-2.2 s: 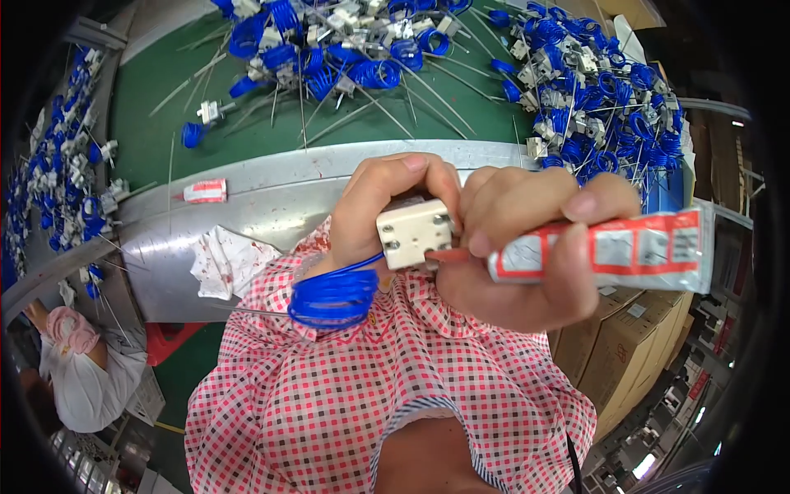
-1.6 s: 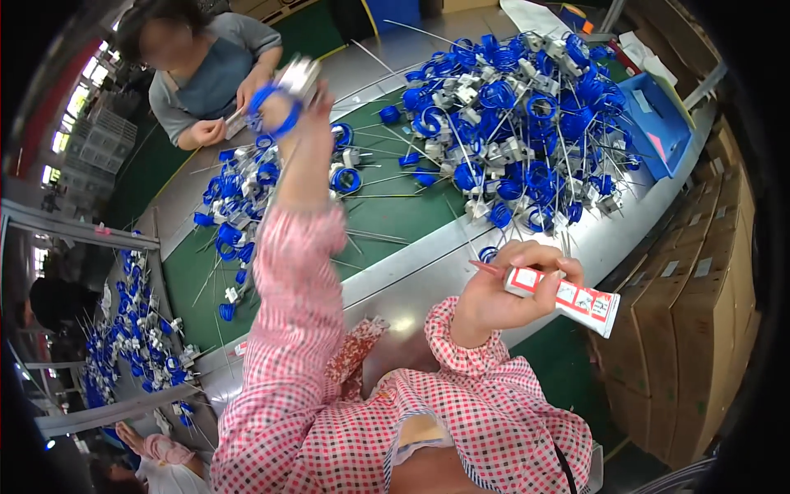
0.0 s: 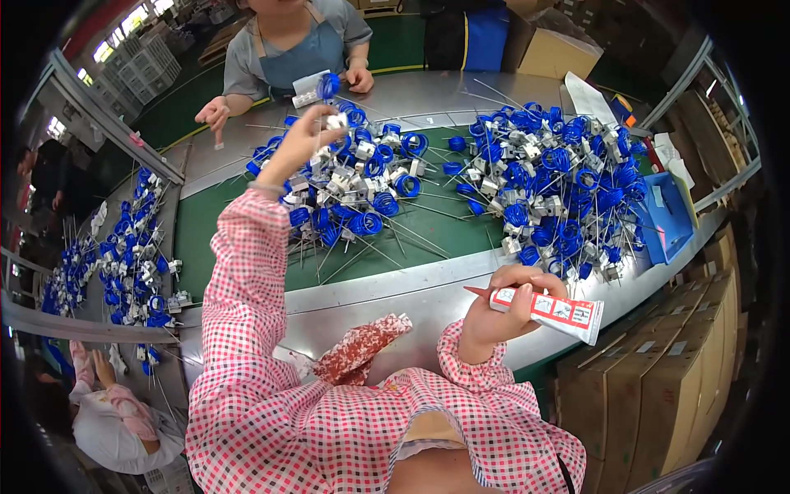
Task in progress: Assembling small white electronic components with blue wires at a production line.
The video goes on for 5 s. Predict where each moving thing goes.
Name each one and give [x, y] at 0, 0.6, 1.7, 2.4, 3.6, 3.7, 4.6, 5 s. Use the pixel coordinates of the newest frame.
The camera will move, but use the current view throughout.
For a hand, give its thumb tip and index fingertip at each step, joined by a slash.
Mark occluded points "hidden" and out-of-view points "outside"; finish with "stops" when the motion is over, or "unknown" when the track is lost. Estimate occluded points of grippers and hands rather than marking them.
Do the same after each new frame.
red and white glue tube: [543, 310] [575, 291] [462, 335] [452, 334] [452, 330] [453, 328] [449, 321] [456, 337]
white component with blue coil: [334, 121] [304, 266] [389, 312] [395, 308] [391, 318] [391, 318] [393, 312] [403, 318]
left hand: [339, 135]/[338, 116] [298, 273]/[300, 229] [383, 259]/[411, 304] [391, 267]/[416, 294] [386, 264]/[414, 307] [390, 263]/[415, 307] [388, 277]/[415, 278] [375, 266]/[402, 279]
right hand: [532, 286]/[540, 277] [577, 270]/[572, 269] [475, 332]/[477, 289] [456, 323]/[467, 282] [472, 333]/[459, 289] [473, 330]/[458, 289] [455, 304]/[451, 272] [482, 337]/[474, 290]

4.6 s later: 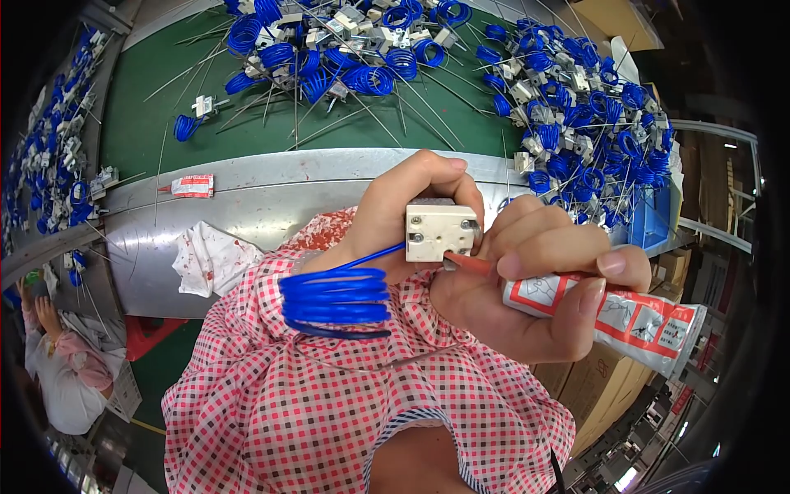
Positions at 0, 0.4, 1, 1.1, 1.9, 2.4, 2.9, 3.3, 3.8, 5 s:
red and white glue tube: [595, 310] [578, 324] [619, 275] [608, 261] [630, 283] [631, 279] [632, 274] [632, 271] stops
white component with blue coil: [441, 232] [442, 238] [408, 164] [325, 66] hidden hidden hidden hidden hidden hidden
left hand: [447, 174]/[484, 187] [411, 145]/[451, 178] [397, 92]/[436, 148] [303, 30]/[354, 48] outside [436, 38]/[433, 27] [432, 51]/[438, 45] [476, 32]/[477, 22] [509, 102]/[511, 88] outside
right hand: [609, 288]/[620, 238] [611, 336]/[638, 279] [641, 294]/[659, 246] [630, 267]/[637, 243] [645, 288]/[642, 280] [648, 282]/[645, 275] [649, 278]/[648, 269] [650, 276]/[647, 264] stops

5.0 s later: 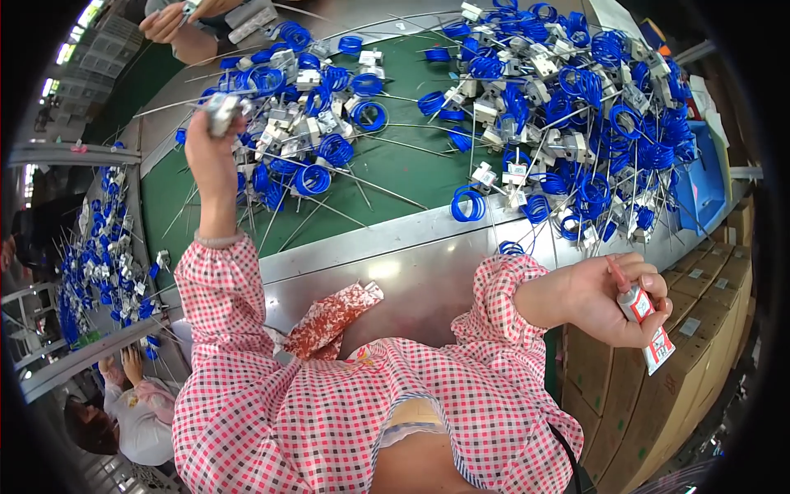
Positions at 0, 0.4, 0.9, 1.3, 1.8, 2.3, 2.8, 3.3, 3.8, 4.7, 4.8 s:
red and white glue tube: [642, 314] [631, 308] [581, 395] [475, 351] [410, 379] [360, 431] [313, 453] [285, 443] [271, 440] [292, 442] [284, 437]
white component with blue coil: [223, 115] [151, 225] [152, 286] [203, 285] [245, 293] [264, 352] [247, 363] [246, 364] [250, 365] [257, 366] [257, 368]
left hand: [195, 114]/[221, 98] [128, 238]/[164, 180] [139, 307]/[143, 270] [193, 290]/[196, 278] [224, 303]/[239, 277] [253, 380]/[252, 329] [241, 396]/[223, 336] [237, 396]/[221, 337] unknown
right hand: [668, 314]/[666, 294] [658, 297]/[649, 280] [618, 388]/[599, 367] [511, 341]/[485, 323] [433, 379]/[416, 333] [387, 457]/[373, 409] outside/[295, 464] outside/[250, 435] outside/[235, 433] outside/[244, 437] [310, 488]/[237, 429]

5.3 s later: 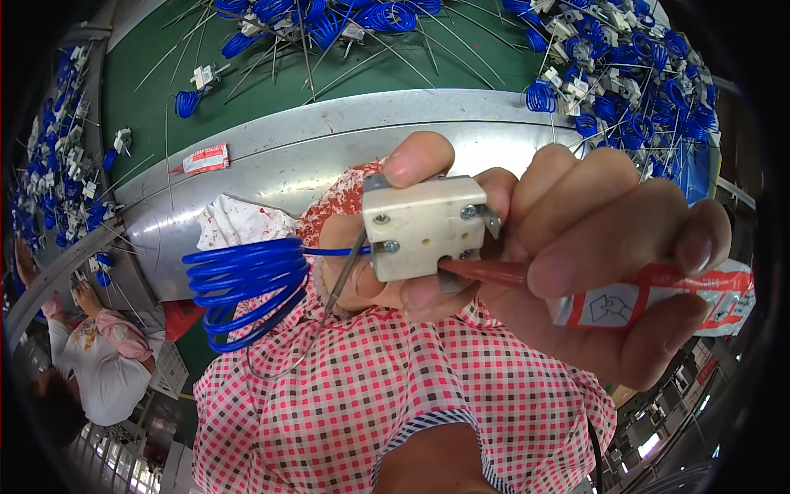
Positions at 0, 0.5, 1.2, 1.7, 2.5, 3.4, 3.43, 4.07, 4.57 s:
red and white glue tube: [632, 298] [637, 283] [651, 255] [662, 230] [658, 216] [663, 224] [662, 222] [679, 227] [661, 354]
white component with blue coil: [425, 228] [423, 213] [410, 183] hidden hidden hidden hidden hidden hidden
white component with blue coil: hidden hidden hidden hidden hidden hidden hidden [395, 79] [445, 251]
left hand: [345, 303]/[402, 139] [342, 279]/[376, 157] [344, 240]/[370, 124] unknown
right hand: [706, 365]/[735, 253] [697, 327]/[710, 210] [685, 279]/[693, 198] [676, 228]/[673, 208] [672, 210]/[671, 191] [676, 212]/[672, 195] [675, 211]/[671, 192] [700, 221]/[697, 195] [696, 370]/[725, 337]

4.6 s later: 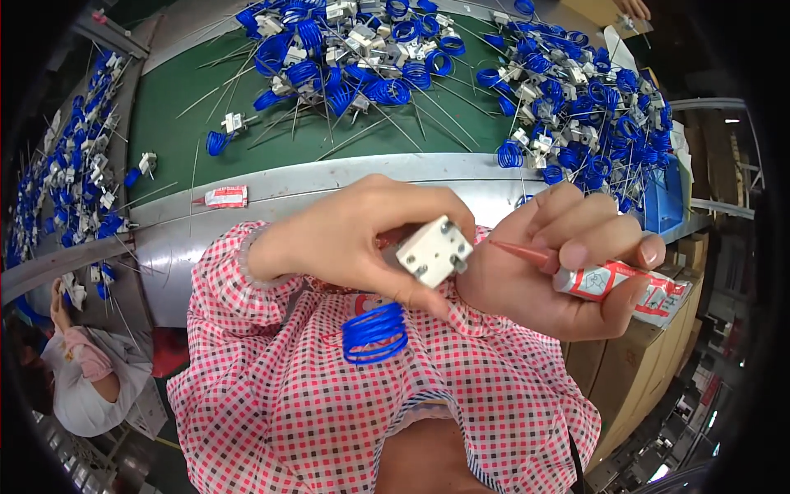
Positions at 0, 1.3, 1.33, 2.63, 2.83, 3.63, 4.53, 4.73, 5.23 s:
red and white glue tube: [605, 283] [589, 260] [590, 262] [579, 268] [573, 257] [570, 263] [610, 260] [617, 275] [619, 250]
white component with blue coil: [433, 252] [447, 253] [448, 254] [440, 288] [441, 287] [429, 276] outside hidden hidden
left hand: [431, 315]/[461, 234] [430, 322]/[471, 247] [430, 322]/[472, 248] [414, 339]/[465, 291] [415, 335]/[466, 287] [416, 332]/[446, 280] outside [570, 34]/[556, 18] [400, 56]/[411, 45]
right hand: [647, 291]/[650, 245] [620, 263]/[610, 206] [620, 264]/[611, 206] [623, 291]/[603, 239] [614, 282]/[587, 232] [626, 277]/[603, 220] [620, 249]/[613, 245] [627, 264]/[618, 258] [628, 235]/[620, 229]

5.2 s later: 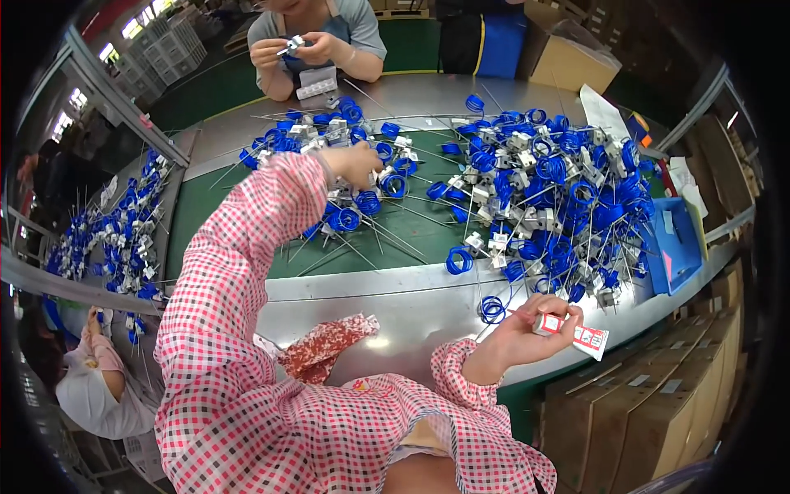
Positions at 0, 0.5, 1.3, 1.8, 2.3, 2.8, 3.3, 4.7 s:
red and white glue tube: [568, 331] [549, 324] [472, 295] [316, 328] [343, 316] [342, 310] [346, 312] [326, 314]
white component with blue coil: hidden [349, 135] [203, 240] [312, 303] [319, 303] [322, 304] stops
left hand: [365, 183]/[376, 171] [351, 177]/[362, 163] [192, 228]/[205, 224] [303, 257]/[331, 289] [315, 259]/[337, 298] [318, 261]/[340, 295] [326, 259]/[344, 299] [324, 261]/[337, 301]
right hand: [577, 312]/[568, 308] [565, 306]/[551, 300] [500, 272]/[488, 243] [333, 347]/[318, 276] [359, 321]/[349, 256] [357, 308]/[345, 253] [359, 305]/[352, 257] [339, 306]/[306, 254]

